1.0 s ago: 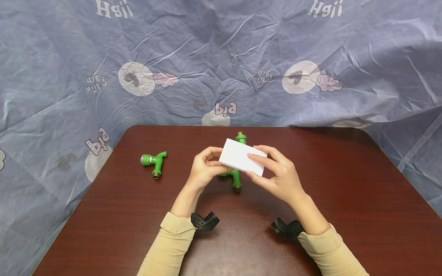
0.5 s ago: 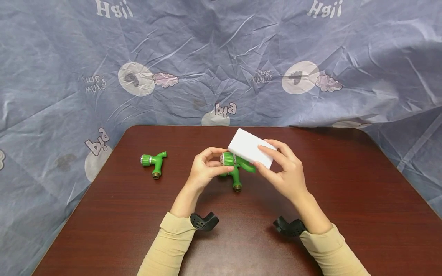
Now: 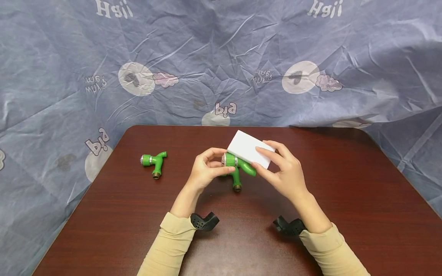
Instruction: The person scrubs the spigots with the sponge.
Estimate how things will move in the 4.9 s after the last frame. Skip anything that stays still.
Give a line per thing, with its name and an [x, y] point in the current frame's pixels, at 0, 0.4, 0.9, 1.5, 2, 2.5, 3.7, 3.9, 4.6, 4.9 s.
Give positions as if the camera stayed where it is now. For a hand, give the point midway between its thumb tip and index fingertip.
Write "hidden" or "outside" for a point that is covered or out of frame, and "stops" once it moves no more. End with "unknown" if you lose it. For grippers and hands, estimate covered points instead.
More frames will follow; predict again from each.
white rectangular sponge: [251, 150] [258, 144] stops
green spigot: [241, 163] [238, 158] [223, 153] [209, 160] [207, 165] stops
left hand: [235, 161] [230, 157] [215, 152] [203, 159] [200, 164] [200, 165] [184, 152] [165, 147] [150, 155] [151, 159]
right hand: [260, 157] [267, 152] stops

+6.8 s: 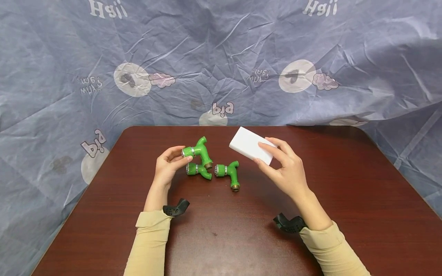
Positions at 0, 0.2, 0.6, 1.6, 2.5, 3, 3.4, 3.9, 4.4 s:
white rectangular sponge: [253, 146] [250, 148] [246, 151] [253, 146] [239, 158] [244, 152] [248, 150] [245, 152] [249, 149]
green spigot: [201, 150] [212, 150] [229, 158] [240, 161] [241, 165] [238, 164] [232, 158] [224, 151] [222, 148]
left hand: [192, 153] [204, 153] [221, 157] [232, 162] [229, 160] [229, 160] [224, 156] [216, 152] [214, 150]
right hand: [263, 153] [262, 154] [257, 158] [262, 155] [251, 164] [256, 159] [257, 159] [256, 161] [259, 157]

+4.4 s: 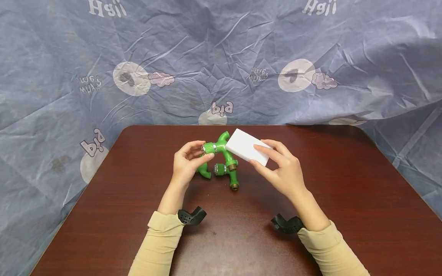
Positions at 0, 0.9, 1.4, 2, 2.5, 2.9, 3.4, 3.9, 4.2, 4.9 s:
white rectangular sponge: [249, 148] [247, 149] [244, 150] [243, 154] [248, 151] [250, 158] [249, 150] stops
green spigot: [222, 147] [224, 150] [224, 153] [223, 152] [221, 147] [216, 143] [221, 146] [227, 155] [227, 157] [228, 161]
left hand: [213, 149] [216, 152] [221, 157] [221, 157] [217, 152] [211, 148] [214, 149] [222, 154] [224, 155] [226, 157]

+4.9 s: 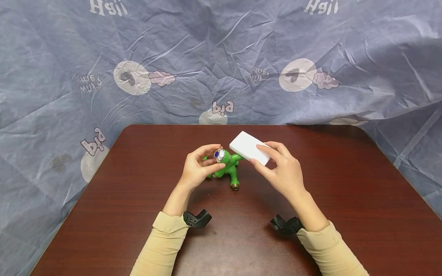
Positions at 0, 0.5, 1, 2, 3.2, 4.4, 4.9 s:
white rectangular sponge: [251, 149] [248, 152] [247, 151] [239, 157] [243, 156] [244, 158] [244, 160]
green spigot: [229, 160] [226, 160] [227, 161] [226, 167] [223, 162] [227, 165] [218, 158]
right hand: [259, 155] [258, 158] [258, 158] [251, 163] [254, 162] stops

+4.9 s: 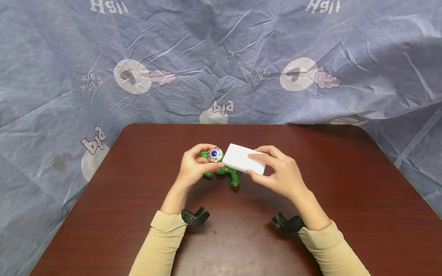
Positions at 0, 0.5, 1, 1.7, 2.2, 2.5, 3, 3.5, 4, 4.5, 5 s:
white rectangular sponge: [244, 159] [244, 159] [246, 156] [247, 151] [244, 151] [239, 155] [247, 152] stops
green spigot: [219, 157] [218, 156] [217, 156] [219, 156] [229, 160] [225, 158] [219, 154] [221, 156] [221, 157] [225, 160] [228, 161]

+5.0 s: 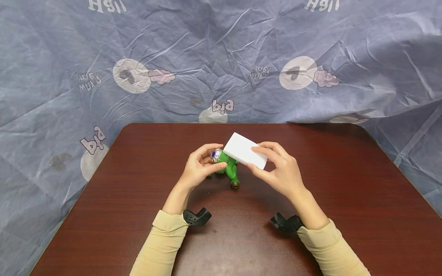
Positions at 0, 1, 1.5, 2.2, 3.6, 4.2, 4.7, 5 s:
white rectangular sponge: [246, 151] [248, 152] [242, 159] [249, 156] [241, 157] [243, 160] [248, 154] [252, 152]
green spigot: [227, 160] [230, 161] [233, 159] [226, 153] [237, 158] [232, 156] [226, 152] [224, 151]
left hand: [228, 157] [226, 158] [228, 161] [222, 155] [230, 161] [225, 158] [220, 154] [217, 153]
right hand: [257, 158] [258, 160] [253, 165] [260, 162] [252, 164] [254, 167] [260, 161] [263, 158]

